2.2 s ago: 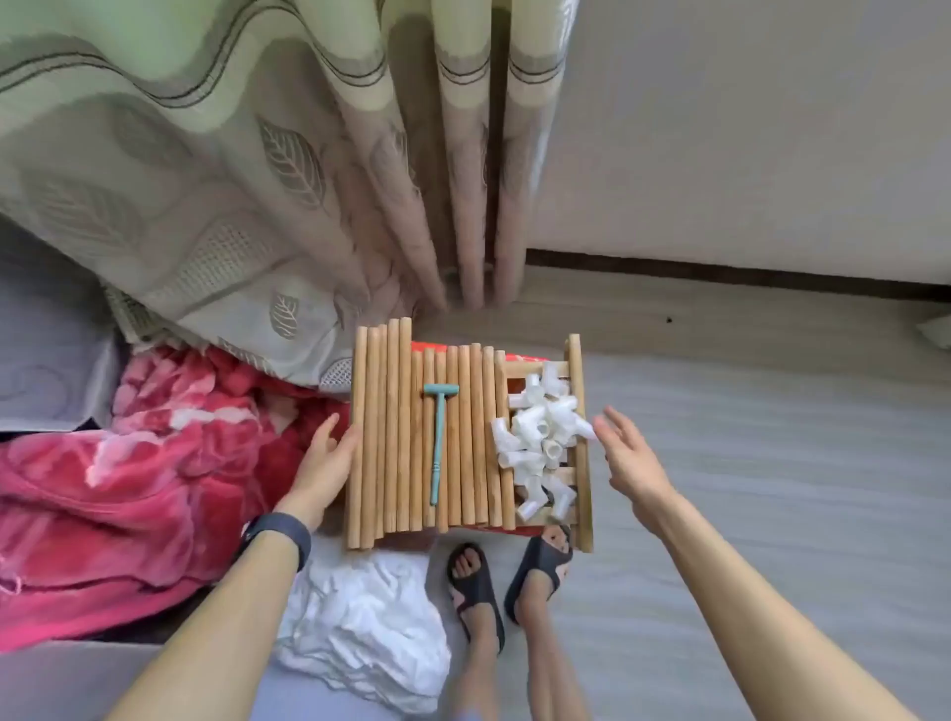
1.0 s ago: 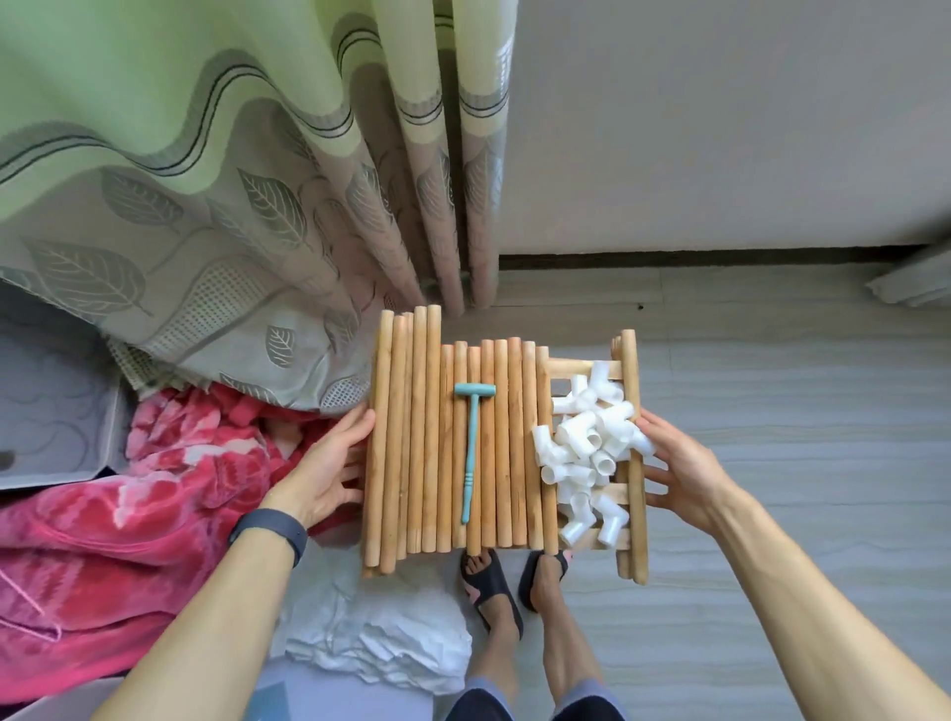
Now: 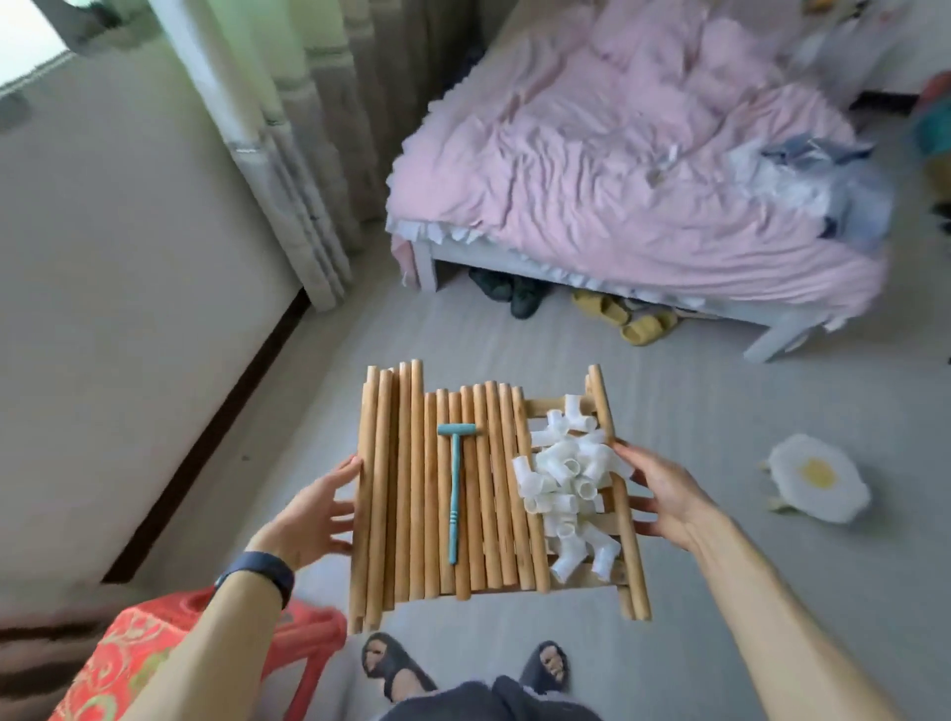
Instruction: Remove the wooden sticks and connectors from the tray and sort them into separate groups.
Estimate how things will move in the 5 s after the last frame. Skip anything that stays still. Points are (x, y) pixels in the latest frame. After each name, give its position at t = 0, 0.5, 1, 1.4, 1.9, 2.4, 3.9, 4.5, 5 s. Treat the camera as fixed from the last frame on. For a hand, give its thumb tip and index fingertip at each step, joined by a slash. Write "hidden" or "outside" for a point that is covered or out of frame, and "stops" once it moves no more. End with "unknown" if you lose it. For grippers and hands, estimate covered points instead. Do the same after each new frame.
stack of slatted wooden shelf panels: (498, 495) (757, 414) (802, 303) (728, 268) (655, 342) (608, 429) (591, 432) stops
small teal mallet: (455, 483) (722, 391) (768, 293) (705, 278) (643, 356) (602, 440) (582, 440) (626, 369) (632, 378)
bunch of white plastic connectors: (569, 473) (830, 424) (856, 300) (747, 253) (657, 314) (605, 402) (585, 407) stops
white plastic connector: (602, 551) (839, 502) (880, 360) (786, 283) (693, 325) (631, 404) (608, 406) stops
pair of white plastic connectors: (566, 547) (805, 486) (850, 353) (771, 288) (687, 335) (629, 414) (604, 413) stops
pair of white plastic connectors: (565, 421) (829, 380) (841, 271) (716, 241) (628, 310) (583, 399) (562, 406) stops
bundle of wooden sticks: (443, 491) (707, 394) (754, 299) (696, 288) (641, 365) (600, 448) (582, 450) stops
left hand: (360, 458)/(367, 472) (639, 346)/(626, 366) (693, 273)/(676, 298) (651, 286)/(637, 312) (617, 379)/(607, 395) (588, 466)/(584, 471) (615, 457)/(590, 453) (621, 434)/(600, 430) (626, 432)/(603, 427)
right hand: (611, 443)/(600, 448) (902, 401)/(878, 413) (908, 267)/(891, 286) (769, 215)/(753, 234) (656, 292)/(649, 299) (601, 386)/(595, 389) (600, 447)/(595, 446) (641, 378)/(629, 372) (647, 383)/(634, 377)

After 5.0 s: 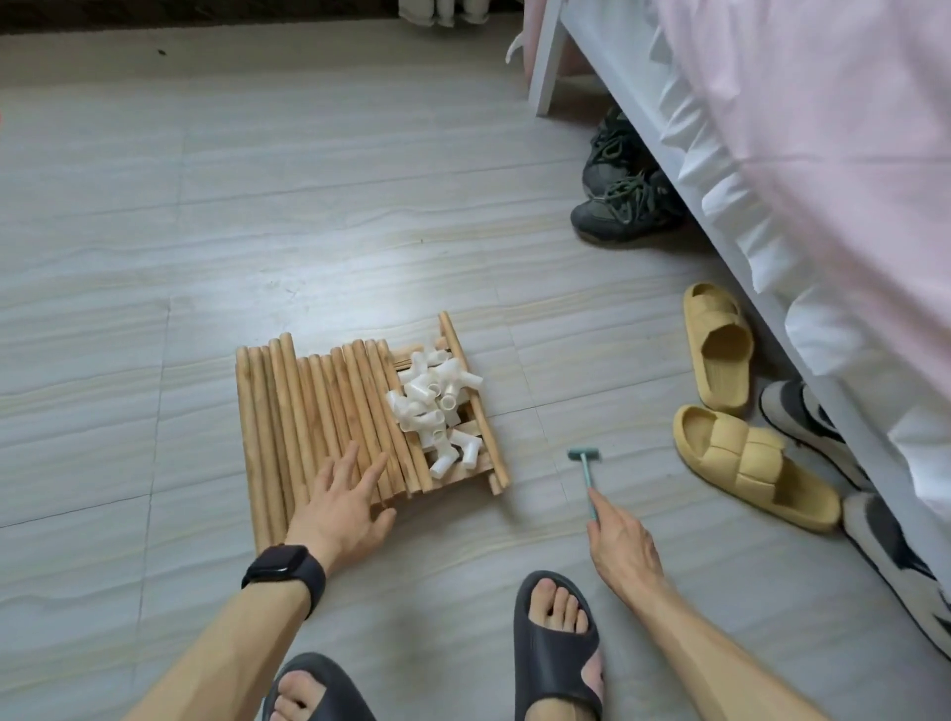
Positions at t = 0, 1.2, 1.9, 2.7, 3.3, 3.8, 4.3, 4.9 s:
small teal mallet: (588, 482) (585, 493) (585, 493) (585, 493) (585, 493) (585, 493) (582, 487) (606, 401)
bunch of white plastic connectors: (431, 398) (431, 398) (429, 390) (533, 461) (599, 521) (603, 517) (596, 511) (596, 511)
left hand: (396, 505)/(385, 444) (329, 475)/(313, 413) (428, 413)/(429, 380) (507, 459)/(513, 425) (568, 547)/(580, 486) (552, 550)/(570, 482) (534, 548)/(544, 492) (561, 537)/(564, 502)
right hand: (593, 518)/(592, 485) (430, 414)/(427, 350) (440, 405)/(427, 361) (546, 488)/(569, 460) (606, 542)/(623, 504) (603, 541)/(637, 488) (590, 453)/(603, 458) (616, 383)/(622, 393)

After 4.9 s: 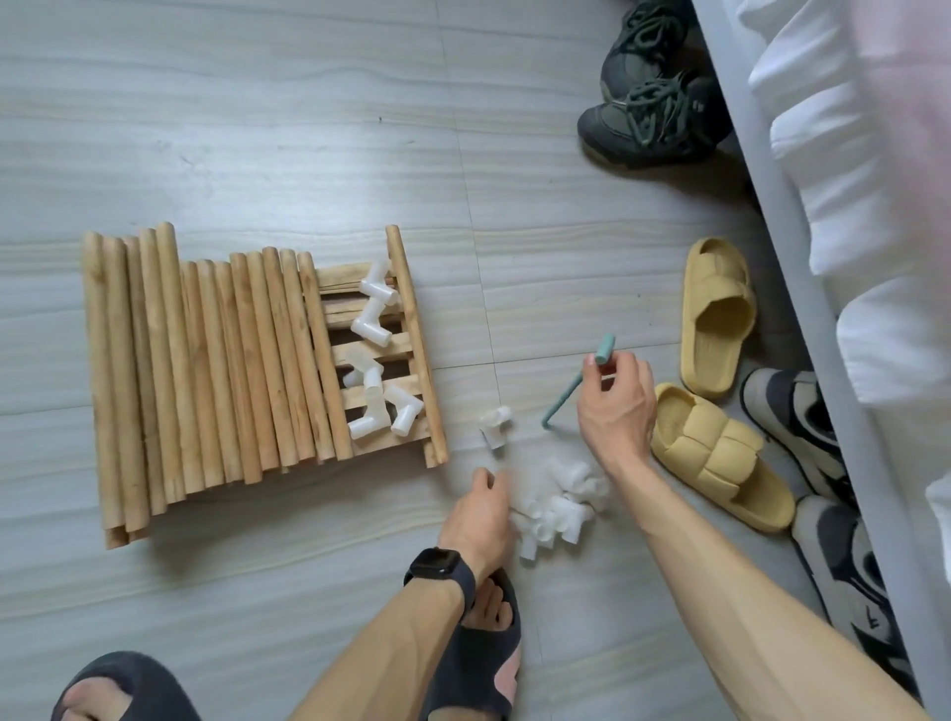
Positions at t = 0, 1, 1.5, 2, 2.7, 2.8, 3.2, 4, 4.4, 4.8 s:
small teal mallet: (581, 381) (608, 525) (620, 581) (609, 577) stops
white plastic connector: (404, 409) (404, 409) (404, 409) (405, 408) (440, 324) (470, 324) (552, 401) (550, 410) stops
pair of white plastic connectors: (367, 398) (367, 398) (367, 398) (370, 398) (373, 395) (371, 396) (370, 395) (531, 473) (512, 487) hidden
left hand: (499, 521)/(509, 480) (518, 522)/(537, 442) (466, 486)/(474, 457) (384, 429)/(366, 355) (371, 422)/(384, 387) (366, 420)/(382, 391) (378, 414)/(384, 388) (500, 515)/(542, 453) (483, 503)/(515, 448) (359, 403)/(332, 332)
right hand: (596, 357)/(600, 369) (603, 490)/(601, 483) (607, 534)/(618, 520) (382, 430)/(398, 380) (410, 332)/(441, 309) (440, 329)/(473, 298) (554, 421)/(549, 384) (550, 471)/(565, 421) (558, 450)/(563, 409) (388, 341)/(395, 289)

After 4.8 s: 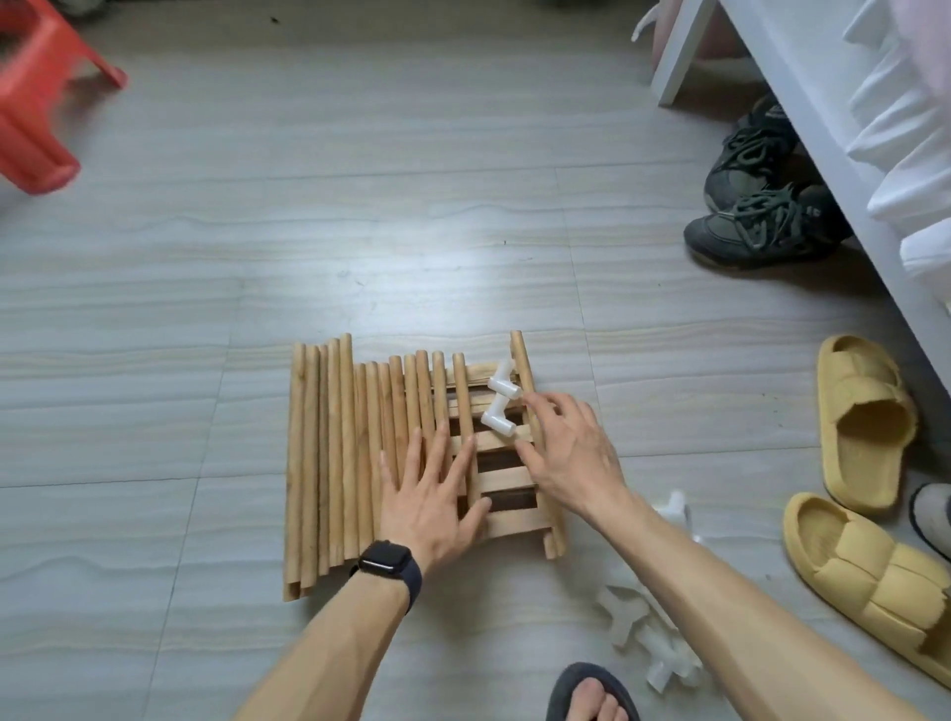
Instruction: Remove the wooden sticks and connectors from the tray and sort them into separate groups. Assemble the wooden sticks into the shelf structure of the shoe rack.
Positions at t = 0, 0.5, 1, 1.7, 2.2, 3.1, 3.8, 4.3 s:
pair of white plastic connectors: (502, 398) (502, 392) (609, 441) (686, 591) (698, 593) hidden hidden hidden
left hand: (489, 491)/(469, 426) (480, 492)/(458, 436) (483, 495)/(457, 438) (479, 504)/(457, 441) (407, 485)/(408, 438) (356, 506)/(315, 445) (355, 461)/(301, 440) (341, 449)/(314, 435)
right hand: (517, 436)/(523, 390) (496, 421)/(500, 398) (589, 472)/(603, 443) (662, 628)/(674, 590) (532, 521)/(542, 482) (393, 465)/(463, 415) (406, 464)/(448, 434) (425, 461)/(461, 436)

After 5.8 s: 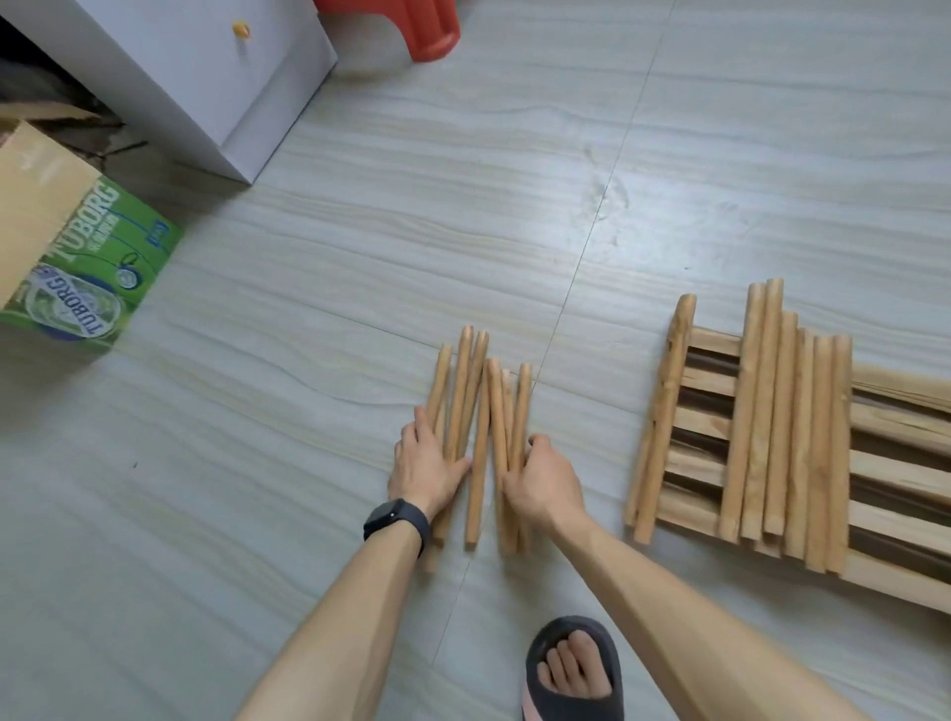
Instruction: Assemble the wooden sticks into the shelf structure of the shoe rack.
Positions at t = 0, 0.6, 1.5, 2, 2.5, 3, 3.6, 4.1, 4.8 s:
pair of long wooden sticks: (752, 409) (752, 409) (761, 400) (672, 359) (447, 409) (402, 405) (399, 431) (387, 434) (379, 450)
small bunch of short wooden sticks: (820, 450) (820, 450) (821, 450) (801, 446) (775, 441) (577, 469) (535, 460) (509, 465) (509, 464)
single wooden stick: (782, 424) (782, 424) (782, 424) (782, 424) (782, 424) (782, 424) (782, 424) (782, 424) (691, 390)
left hand: (469, 456)/(415, 404) (457, 449)/(422, 407) (769, 440)/(742, 377) (678, 386)/(662, 326) (463, 427)/(436, 385) (402, 437)/(391, 403) (456, 465)/(401, 421) (450, 471)/(391, 427) (678, 495)/(644, 459)
right hand: (508, 472)/(528, 452) (511, 485)/(525, 446) (784, 462)/(853, 441) (782, 426)/(853, 429) (771, 428)/(780, 448) (560, 454)/(578, 482) (530, 501)/(556, 450) (510, 495)/(511, 478) (668, 437)/(686, 454)

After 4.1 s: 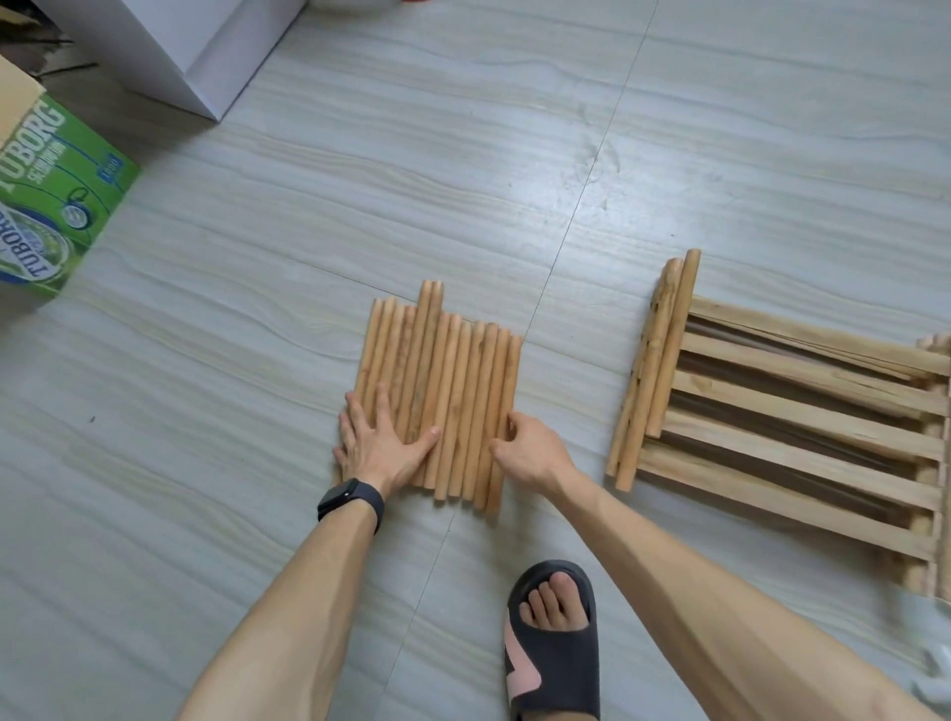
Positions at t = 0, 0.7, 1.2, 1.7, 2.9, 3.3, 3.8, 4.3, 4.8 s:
stack of slatted wooden shelf panels: (802, 421) (802, 421) (802, 421) (802, 421) (802, 421) (819, 424) (823, 410) (788, 411) (747, 344)
single wooden stick: (673, 343) (677, 348) (664, 335) (435, 395) (444, 413) stops
left hand: (437, 426)/(376, 382) (659, 446)/(628, 413) (661, 384)/(636, 376) (441, 416)/(419, 408) (658, 397)/(630, 364) (680, 416)/(652, 396) (677, 377)/(659, 378) (636, 439)/(638, 429) (606, 386)/(597, 337)
right hand: (499, 447)/(499, 432) (652, 391)/(666, 409) (669, 429)/(661, 429) (606, 460)/(648, 391) (822, 432)/(809, 381) outside outside (889, 540)/(920, 512) (863, 471)/(856, 424)

